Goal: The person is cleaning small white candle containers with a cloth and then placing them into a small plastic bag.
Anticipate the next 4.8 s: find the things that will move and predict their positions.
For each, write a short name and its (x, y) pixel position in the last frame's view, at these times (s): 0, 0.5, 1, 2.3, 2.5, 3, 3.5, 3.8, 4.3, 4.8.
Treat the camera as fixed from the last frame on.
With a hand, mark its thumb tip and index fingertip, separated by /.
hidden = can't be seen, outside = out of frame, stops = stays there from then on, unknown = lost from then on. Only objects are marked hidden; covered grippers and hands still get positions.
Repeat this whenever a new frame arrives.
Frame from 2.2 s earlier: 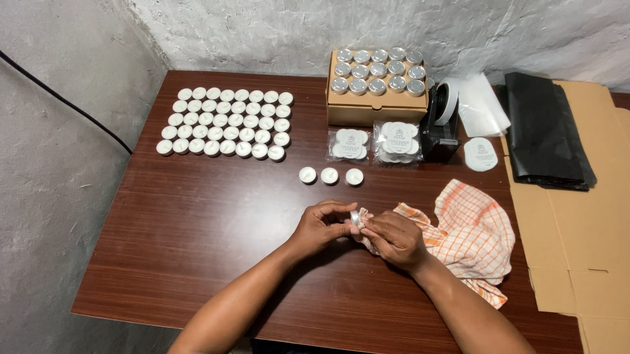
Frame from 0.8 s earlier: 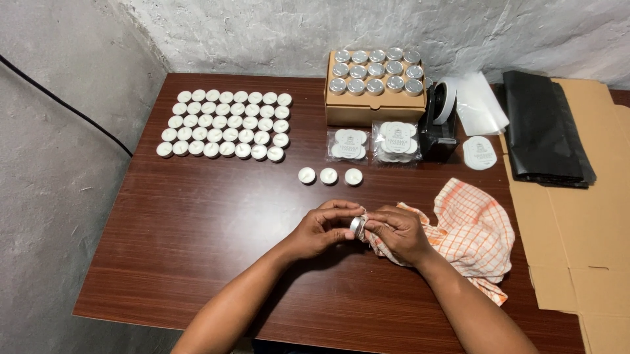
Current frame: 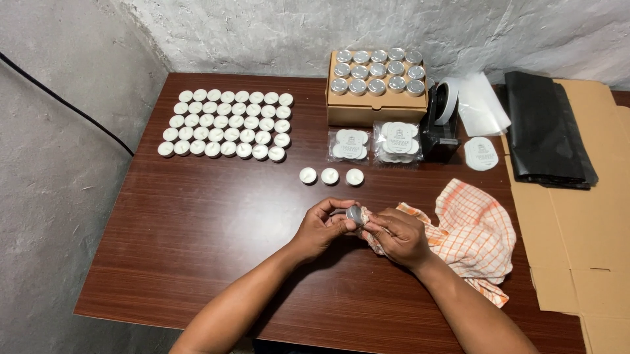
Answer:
white tealight candle: (354, 215) (353, 218) (353, 225) (355, 231) (354, 230) (354, 221) (353, 217) (354, 217) (358, 228) (357, 229)
left hand: (356, 224)/(355, 202) (356, 228)/(351, 207) (357, 236)/(355, 211) (352, 238)/(361, 211) (353, 238)/(362, 212) (350, 227)/(356, 202) (358, 228)/(352, 210) (357, 223)/(353, 208) (359, 236)/(363, 214) (354, 237)/(358, 196)
right hand: (365, 225)/(366, 217) (363, 229)/(362, 224) (362, 232)/(359, 229) (364, 227)/(361, 222) (365, 227)/(362, 222) (366, 225)/(366, 221) (364, 228)/(364, 224) (363, 229)/(361, 225) (361, 230)/(359, 226) (365, 225)/(363, 219)

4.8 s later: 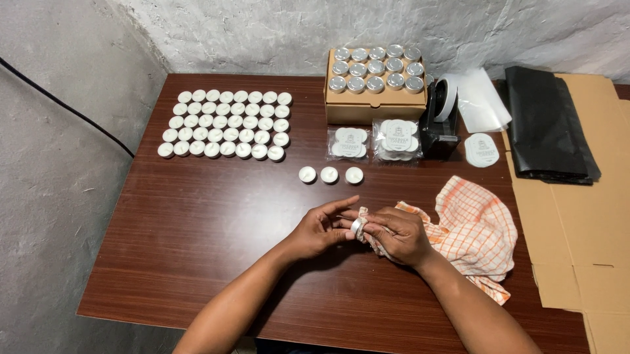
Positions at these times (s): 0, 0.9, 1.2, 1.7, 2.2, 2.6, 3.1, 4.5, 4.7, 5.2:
white tealight candle: (357, 228) (332, 198) (294, 174) (279, 171) stops
orange and white checkered cloth: (467, 233) (467, 236) (479, 236) (487, 235) (507, 238) (487, 232) stops
small clear plastic bag: hidden hidden hidden hidden hidden hidden (482, 102) (503, 110) (443, 142) (333, 240)
left hand: (354, 237)/(358, 195) (333, 211)/(331, 185) (298, 181)/(287, 161) (283, 179)/(277, 160) (288, 184)/(279, 164) (285, 179)/(281, 182) (272, 173)/(273, 181) (271, 170)/(271, 183) (271, 173)/(271, 182) (332, 220)/(330, 206)
right hand: (366, 224)/(364, 218) (365, 222)/(365, 218) (390, 205)/(394, 205) (404, 201)/(413, 203) (433, 190)/(440, 185) (461, 171)/(461, 170) (494, 129)/(511, 126) (546, 120)/(546, 114) (485, 139)/(484, 135) (353, 213)/(348, 211)

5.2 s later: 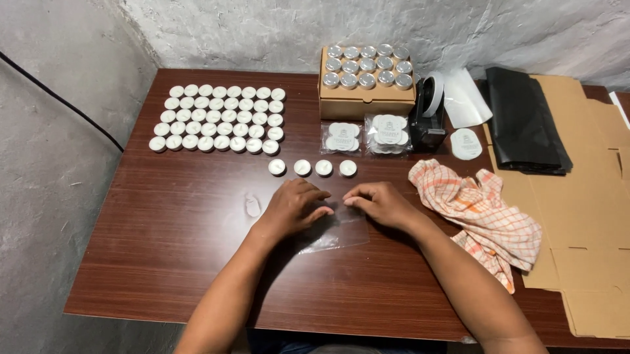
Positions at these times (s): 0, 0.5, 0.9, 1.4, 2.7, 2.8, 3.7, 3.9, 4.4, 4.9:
white tealight candle: (348, 168) (348, 168) (348, 168) (348, 168) (348, 168) (348, 168) (357, 194) (355, 202) stops
small clear plastic bag: (330, 228) (323, 224) (322, 221) (318, 223) (318, 219) (317, 219) (320, 217) (320, 217) (331, 219) (339, 220)
left hand: (330, 208)/(327, 195) (322, 207)/(323, 200) (319, 205)/(320, 199) (317, 204)/(317, 201) (312, 200)/(314, 196) (312, 200)/(314, 195) (312, 198)/(314, 194) (313, 198)/(315, 193) (329, 225)/(327, 195) (343, 241)/(342, 195)
right hand: (349, 202)/(344, 201) (349, 211)/(346, 206) (366, 183)/(366, 181) (372, 181)/(370, 162) (354, 186)/(354, 160) (350, 186)/(352, 161) (360, 207)/(359, 186) (358, 215)/(357, 193) (356, 218)/(357, 198) (360, 218)/(358, 199)

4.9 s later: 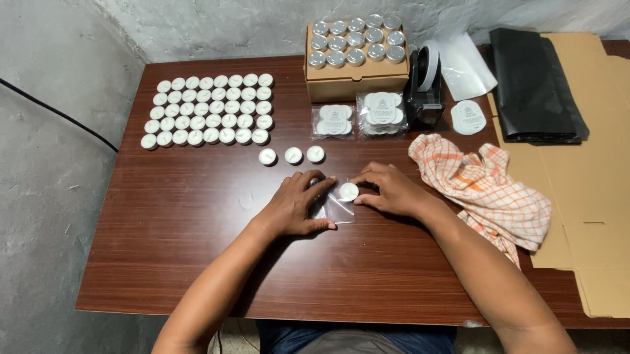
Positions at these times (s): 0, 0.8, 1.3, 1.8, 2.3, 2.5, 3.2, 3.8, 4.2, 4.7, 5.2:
white tealight candle: (315, 153) (315, 153) (315, 153) (315, 153) (315, 153) (315, 153) (309, 153) (336, 171) (345, 180) (345, 181) (228, 189)
white tealight candle: (348, 192) (351, 187) (345, 198) (339, 207) (322, 206) stops
small clear plastic bag: (332, 206) (331, 204) (332, 205) (327, 201) (317, 203) (309, 200) (293, 197) (298, 193) (314, 191) (321, 193) (321, 195)
left hand: (336, 228)/(334, 181) (334, 222)/(329, 179) (334, 223)/(332, 182) (334, 223)/(330, 184) (323, 225)/(320, 186) (315, 223)/(310, 185) (299, 221)/(293, 181) (303, 219)/(298, 178) (317, 217)/(312, 176) (322, 220)/(318, 178) (324, 221)/(320, 183)
right hand: (356, 203)/(353, 183) (352, 199)/(352, 179) (355, 204)/(351, 190) (353, 208)/(349, 202) (355, 196)/(350, 194) (356, 191)/(353, 184) (318, 171)/(317, 146) (344, 180)/(345, 162) (348, 196)/(348, 176) (348, 205)/(344, 180) (347, 200)/(345, 175)

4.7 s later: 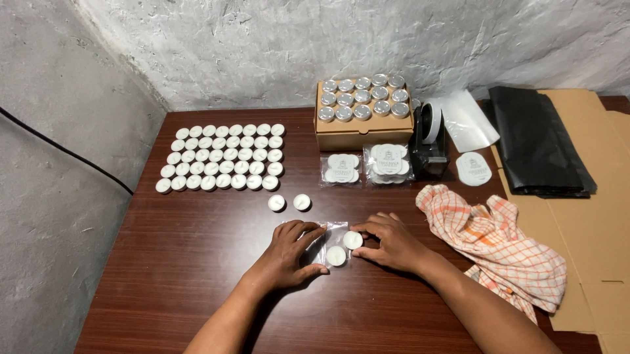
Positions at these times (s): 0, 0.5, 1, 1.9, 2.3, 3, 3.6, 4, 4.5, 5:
white tealight candle: (301, 202) (301, 202) (301, 202) (301, 202) (301, 202) (317, 217) (344, 247) (341, 252) (333, 252) (329, 252)
white tealight candle: (352, 239) (293, 246) stops
small clear plastic bag: (328, 244) (328, 246) (326, 248) (279, 249) (261, 244) (261, 242) (302, 246) (312, 245) stops
left hand: (328, 273)/(325, 229) (330, 274)/(327, 233) (330, 275)/(326, 233) (278, 276)/(279, 230) (258, 272)/(261, 230) (263, 269)/(263, 224) (307, 273)/(302, 229) (321, 273)/(312, 229) stops
right hand: (355, 255)/(351, 229) (354, 250)/(352, 224) (353, 242)/(353, 227) (355, 225)/(354, 216) (316, 218)/(317, 204) (323, 229)/(324, 210) (351, 257)/(349, 235) (348, 263)/(346, 242) (348, 260)/(344, 241) (345, 256)/(340, 238)

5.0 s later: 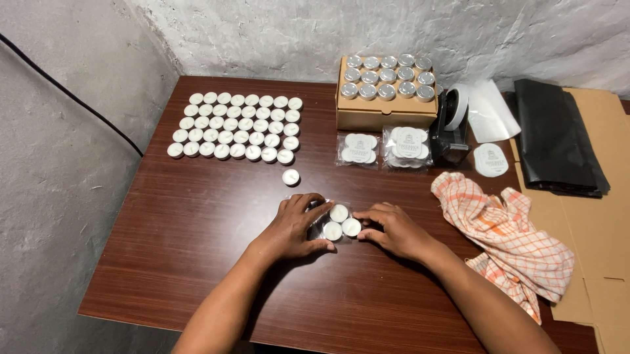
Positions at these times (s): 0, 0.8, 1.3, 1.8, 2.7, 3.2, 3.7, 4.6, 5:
white tealight candle: (290, 177) (290, 177) (290, 177) (290, 177) (292, 178) (338, 200) (365, 217) (359, 219) (356, 221)
small clear plastic bag: (327, 223) (324, 224) (309, 225) (284, 225) (261, 216) (289, 208) (329, 219) (338, 227) (336, 228)
left hand: (335, 250)/(332, 205) (335, 248)/(333, 206) (315, 249)/(316, 206) (276, 249)/(287, 211) (254, 240)/(263, 198) (284, 231)/(289, 194) (326, 241)/(328, 203) (342, 248)/(340, 207) (344, 251)/(341, 206)
right hand: (359, 235)/(355, 217) (352, 236)/(351, 225) (370, 218)/(369, 210) (359, 213)/(359, 205) (290, 191)/(297, 173) (336, 213)/(343, 196) (366, 229)/(368, 208) (376, 233)/(377, 214) (366, 235)/(368, 222)

